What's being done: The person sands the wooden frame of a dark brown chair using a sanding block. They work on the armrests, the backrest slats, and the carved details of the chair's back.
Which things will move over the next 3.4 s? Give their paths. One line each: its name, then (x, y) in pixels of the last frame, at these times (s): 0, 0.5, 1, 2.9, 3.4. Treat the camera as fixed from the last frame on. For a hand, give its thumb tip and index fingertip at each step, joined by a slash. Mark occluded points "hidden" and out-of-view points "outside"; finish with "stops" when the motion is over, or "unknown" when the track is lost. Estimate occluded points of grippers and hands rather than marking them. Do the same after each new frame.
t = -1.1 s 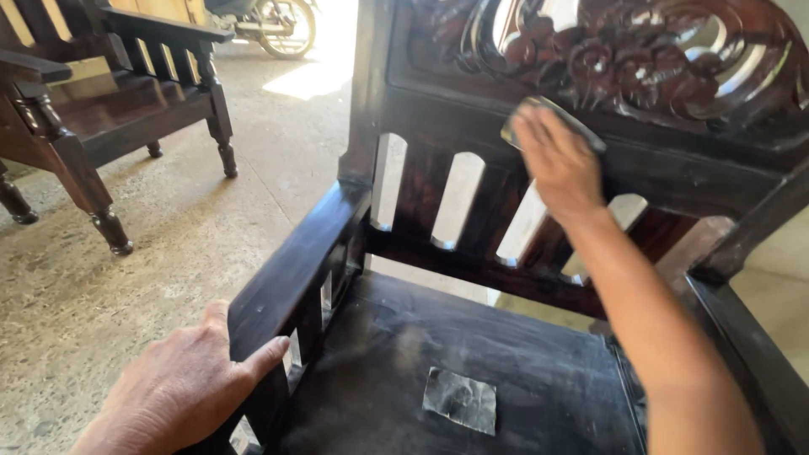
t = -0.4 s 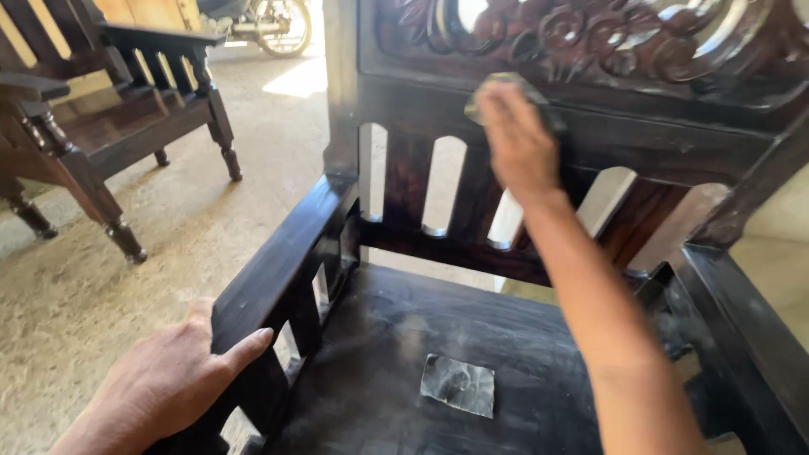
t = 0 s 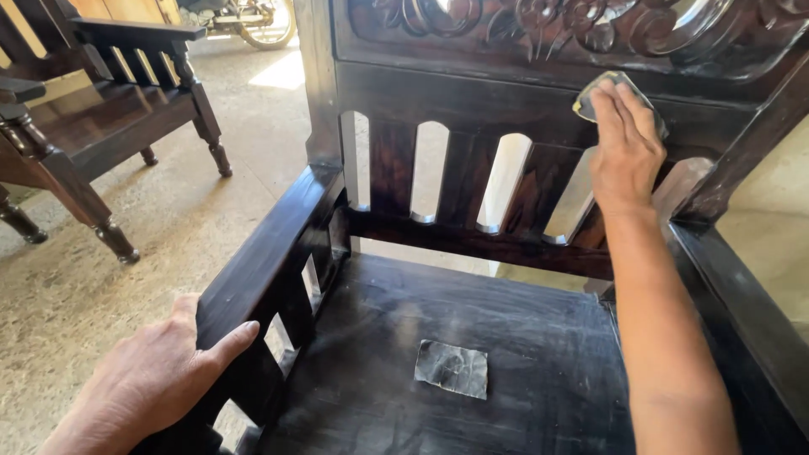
sandpaper-wrapped sanding block: (619, 106) (580, 95) (529, 102) (729, 107) (684, 136)
left hand: (248, 327)/(177, 307) (241, 327)/(175, 301) (236, 329)/(172, 305) (217, 322)/(178, 295) (238, 325)/(183, 301)
right hand: (594, 118)/(575, 95) (577, 118)/(546, 89) (512, 114)/(495, 94) (714, 116)/(732, 81) (667, 150)/(682, 122)

